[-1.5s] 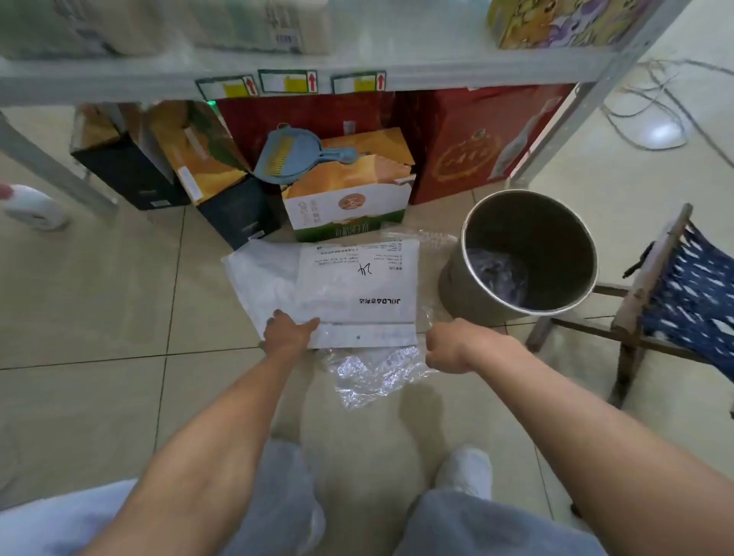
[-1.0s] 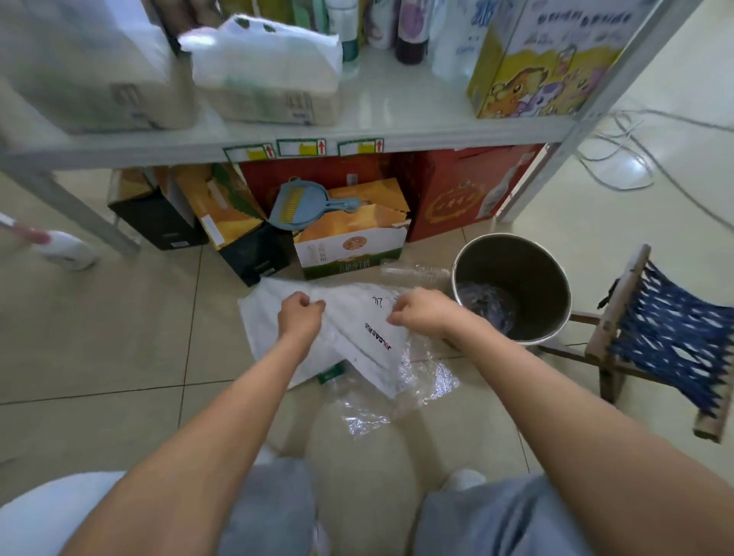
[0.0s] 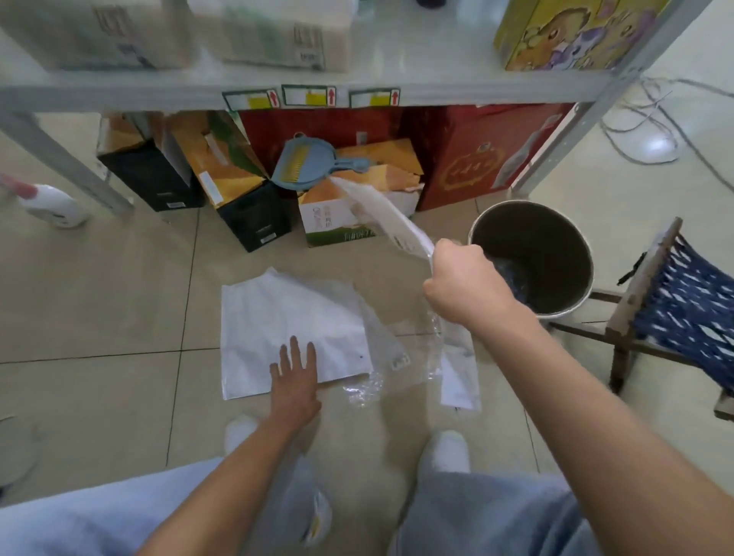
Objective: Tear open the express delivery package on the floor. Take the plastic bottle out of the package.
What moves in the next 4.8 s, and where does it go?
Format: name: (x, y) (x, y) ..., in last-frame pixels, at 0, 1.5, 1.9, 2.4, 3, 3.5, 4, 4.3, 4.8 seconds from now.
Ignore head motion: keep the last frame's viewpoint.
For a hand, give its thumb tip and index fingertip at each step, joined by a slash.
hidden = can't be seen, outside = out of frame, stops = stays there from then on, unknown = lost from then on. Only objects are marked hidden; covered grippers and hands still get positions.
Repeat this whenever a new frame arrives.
white printed delivery bag: (419, 246) (354, 185) (388, 219) (364, 231) (343, 204) (340, 207) (393, 213) (396, 230) (397, 200)
plain white packaging sheet: (292, 327) (257, 160) (321, 177) (274, 217) (245, 192) (264, 213) (330, 202) (327, 215) (326, 204)
printed paper shipping labels: hidden (285, 337) (264, 311) (272, 309) (318, 260) (351, 226) (414, 227) (406, 245) (417, 210)
translucent white plastic bag: (384, 342) (384, 342) (384, 342) (384, 342) (384, 342) (384, 342) (384, 342) (369, 320) (344, 308)
left hand: (312, 395)/(306, 343) (342, 193)/(372, 197) (315, 301)/(310, 305) (321, 321)/(299, 330) (308, 244)/(318, 264) (406, 232)/(408, 251) (354, 315)/(349, 321) (383, 339)/(344, 332) (333, 315)/(328, 316)
right hand: (436, 277)/(441, 266) (351, 256)/(355, 207) (420, 259)/(414, 234) (408, 259)/(395, 244) (394, 231)/(378, 226) (408, 267)/(390, 234) (437, 237)/(434, 227) (427, 253)/(421, 239) (440, 224)/(434, 216)

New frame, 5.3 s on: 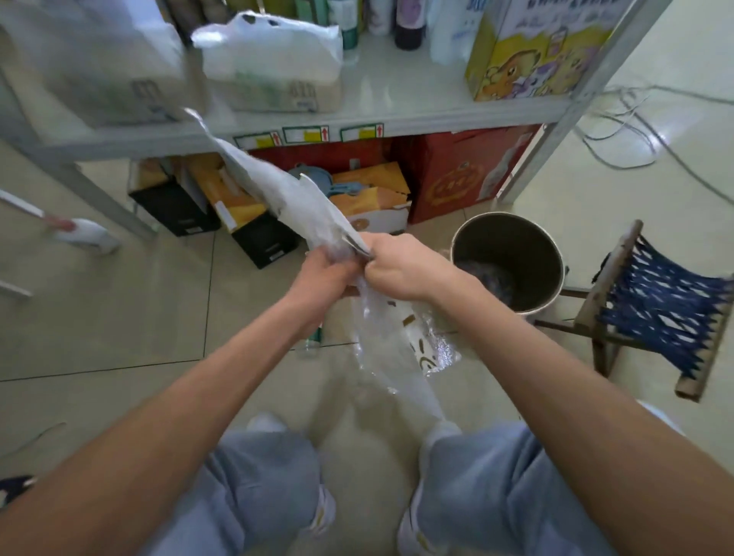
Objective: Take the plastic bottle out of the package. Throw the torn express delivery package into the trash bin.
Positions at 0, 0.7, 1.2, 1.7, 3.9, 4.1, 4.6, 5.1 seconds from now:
white printed delivery bag: (338, 235) (384, 246) (409, 255) (407, 252) (532, 218) (555, 224) (507, 252) (494, 260)
plain white packaging sheet: (264, 183) (291, 226) (346, 211) (335, 227) hidden hidden hidden hidden
translucent white plastic bag: (310, 212) (377, 230) (393, 243) (388, 245) hidden hidden hidden hidden
clear plastic bag with sticker: (375, 369) (375, 369) (375, 369) (370, 341) (631, 211) (659, 208) hidden hidden
left hand: (365, 269)/(379, 252) (376, 259)/(396, 258) (379, 393)/(366, 360) (348, 356)/(351, 356) (383, 269)/(400, 233) (388, 264)/(402, 234) (403, 265)/(416, 236) (387, 260)/(396, 235)
right hand: (368, 270)/(349, 262) (412, 259)/(402, 249) (444, 264)/(435, 256) (435, 258)/(427, 251) (598, 250)/(600, 238) (619, 246)/(628, 258) (540, 259)/(552, 266) (506, 273)/(519, 283)

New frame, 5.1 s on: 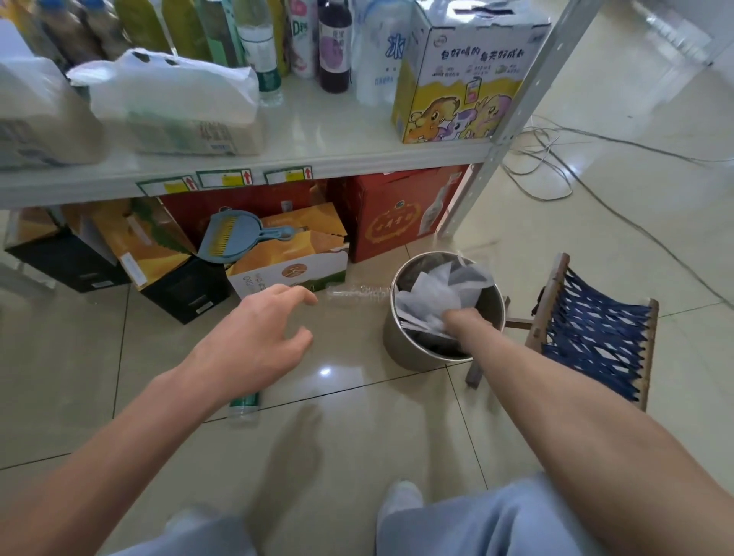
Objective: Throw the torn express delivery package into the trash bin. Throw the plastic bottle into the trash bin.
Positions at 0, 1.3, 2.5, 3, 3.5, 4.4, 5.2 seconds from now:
plastic bottle with green cap: (244, 399) (248, 370) (382, 333) (406, 319) (402, 306) (371, 314) (470, 294)
narrow clear plastic wrapper: (358, 295) (358, 295) (358, 295) (358, 295) (355, 302) (351, 417) (424, 315)
left hand: (309, 325)/(320, 293) (258, 395)/(235, 399) (330, 358)/(333, 384) (336, 338)/(330, 330) (349, 321)/(335, 311) (336, 346)/(351, 327) (300, 330)/(307, 325)
right hand: (448, 315)/(462, 323) (340, 359)/(350, 328) (343, 329)/(391, 307) (373, 307)/(408, 296) (367, 308)/(400, 294) (353, 310)/(336, 320) (466, 264)/(445, 292)

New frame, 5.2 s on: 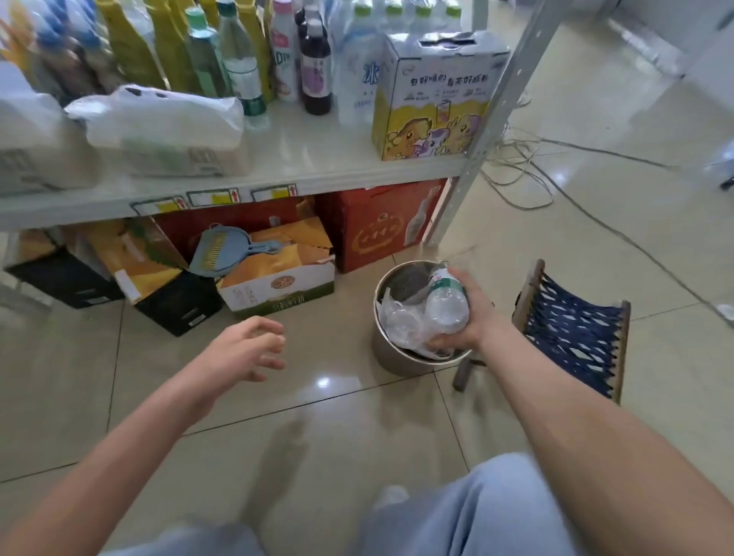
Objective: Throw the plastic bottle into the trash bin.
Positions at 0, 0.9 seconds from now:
plastic bottle with green cap: (445, 300) (416, 303)
narrow clear plastic wrapper: (401, 321) (385, 324)
left hand: (281, 337)/(288, 332) (312, 317)/(315, 312)
right hand: (438, 272)/(421, 299) (417, 283)/(426, 312)

